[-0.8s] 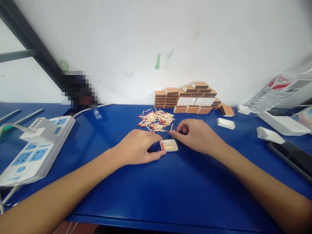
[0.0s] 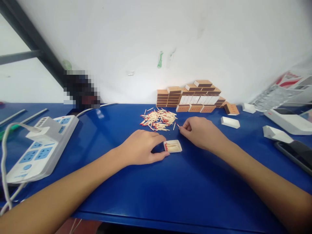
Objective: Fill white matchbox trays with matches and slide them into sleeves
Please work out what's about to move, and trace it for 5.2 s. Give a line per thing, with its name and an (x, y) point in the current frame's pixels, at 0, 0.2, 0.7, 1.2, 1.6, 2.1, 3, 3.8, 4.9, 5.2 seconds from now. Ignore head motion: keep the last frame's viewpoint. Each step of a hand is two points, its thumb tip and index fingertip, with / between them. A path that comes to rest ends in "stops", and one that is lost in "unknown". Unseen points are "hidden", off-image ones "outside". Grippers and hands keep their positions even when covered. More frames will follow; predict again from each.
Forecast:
white matchbox tray: (173, 146) (172, 146) (172, 144) (165, 138) (170, 144) (170, 143) (173, 148) (166, 138) (169, 142) (168, 142)
red-tipped match: (179, 127) (175, 125) (177, 125) (165, 137) hidden hidden hidden hidden hidden hidden
red-tipped match: hidden hidden hidden hidden hidden hidden (164, 131) (170, 131) (167, 138) (167, 139)
left hand: (167, 153)/(164, 146) (167, 153)/(164, 145) (166, 151)/(163, 145) (162, 145)/(156, 142) (165, 151)/(159, 147) (164, 149)/(160, 144) (167, 155)/(163, 148) (162, 144)/(157, 139) (163, 148)/(159, 141) (164, 148)/(160, 142)
right hand: (181, 128)/(185, 134) (177, 125)/(183, 132) (179, 126)/(183, 131) (169, 139)/(172, 143) (170, 123)/(171, 123) (173, 122)/(174, 124) (165, 131)/(167, 132) (175, 130)/(177, 132) (173, 138)/(174, 142) (171, 138)/(172, 141)

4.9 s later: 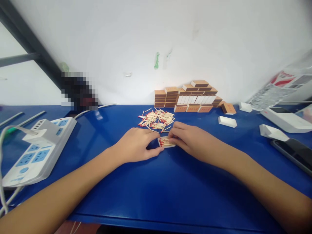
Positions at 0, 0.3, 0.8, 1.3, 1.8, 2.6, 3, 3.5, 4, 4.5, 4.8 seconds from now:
red-tipped match: hidden hidden hidden hidden hidden hidden hidden hidden (165, 131) (167, 132) (173, 133)
right hand: (171, 138)/(172, 143) (169, 138)/(170, 142) (171, 141)/(175, 146) (169, 141)/(172, 144) (172, 140)/(172, 144) (170, 142)/(168, 147) (169, 141)/(172, 146) (171, 140)/(174, 144) (172, 132)/(170, 132) (173, 130)/(175, 133) (176, 130)/(180, 134)

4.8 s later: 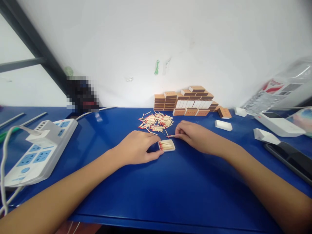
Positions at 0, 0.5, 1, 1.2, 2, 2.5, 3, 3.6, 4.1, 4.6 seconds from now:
red-tipped match: (172, 136) (170, 136) (164, 142) hidden hidden hidden hidden hidden hidden hidden
small bunch of matches: hidden hidden hidden hidden hidden (160, 132) (170, 134) (168, 136) (170, 136) (170, 137)
right hand: (176, 133)/(179, 137) (172, 135)/(176, 138) (172, 141)/(173, 145) (170, 141)/(171, 144) (170, 141)/(172, 144) (162, 131)/(165, 133) (176, 133)/(179, 136) (170, 135)/(173, 137) (171, 134)/(176, 136) (172, 136)/(177, 139)

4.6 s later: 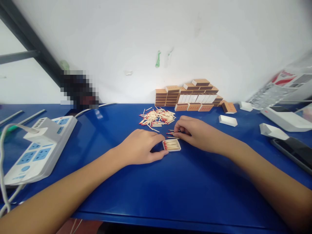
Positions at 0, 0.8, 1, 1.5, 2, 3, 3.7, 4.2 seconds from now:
right hand: (175, 132)/(179, 136) (175, 133)/(180, 137) (175, 133)/(178, 135) (181, 130)/(184, 132) (178, 130)/(181, 134) (175, 132)/(179, 135) (174, 134)/(180, 137) (173, 133)/(178, 136)

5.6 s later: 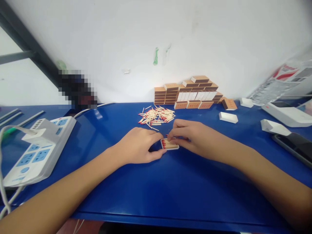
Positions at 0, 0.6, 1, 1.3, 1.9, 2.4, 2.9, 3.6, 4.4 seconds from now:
white matchbox tray: (170, 144) (169, 144) (169, 144) (169, 144) (171, 146) (170, 145) (170, 144) (170, 143) (166, 128)
brown matchbox sleeve: (230, 104) (230, 104) (230, 104) (230, 104) (230, 104) (230, 104) (230, 104) (230, 104) (184, 124)
red-tipped match: hidden hidden hidden hidden (172, 135) (172, 131) (169, 141) hidden hidden
left hand: (164, 150)/(158, 146) (164, 151)/(157, 147) (164, 151)/(159, 146) (164, 151)/(158, 146) (164, 152)/(162, 146) (164, 151)/(161, 145) (164, 151)/(162, 143) (165, 148)/(165, 140) (160, 136)/(161, 124)
right hand: (173, 139)/(170, 143) (173, 141)/(170, 145) (173, 144)/(173, 147) (170, 144)/(176, 147) (177, 132)/(178, 133) (178, 130)/(181, 133) (176, 142)/(179, 146) (233, 96)/(242, 100) (188, 133)/(185, 123)

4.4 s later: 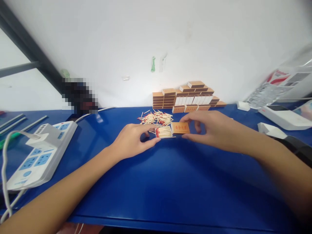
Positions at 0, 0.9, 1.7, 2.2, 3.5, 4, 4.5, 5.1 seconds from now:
white matchbox tray: (164, 132) (164, 128) (163, 125) (164, 143) hidden hidden hidden hidden
brown matchbox sleeve: (180, 128) (180, 127) (179, 123) (169, 139) (156, 90) stops
left hand: (158, 140)/(159, 129) (159, 136)/(158, 126) (159, 133)/(157, 123) (169, 155)/(167, 133) (153, 96)/(153, 92) (150, 114)/(152, 110) (147, 128)/(148, 123) (151, 135)/(151, 130)
right hand: (185, 137)/(182, 127) (182, 137)/(176, 123) (180, 127)/(168, 117) (174, 125)/(158, 124) unknown

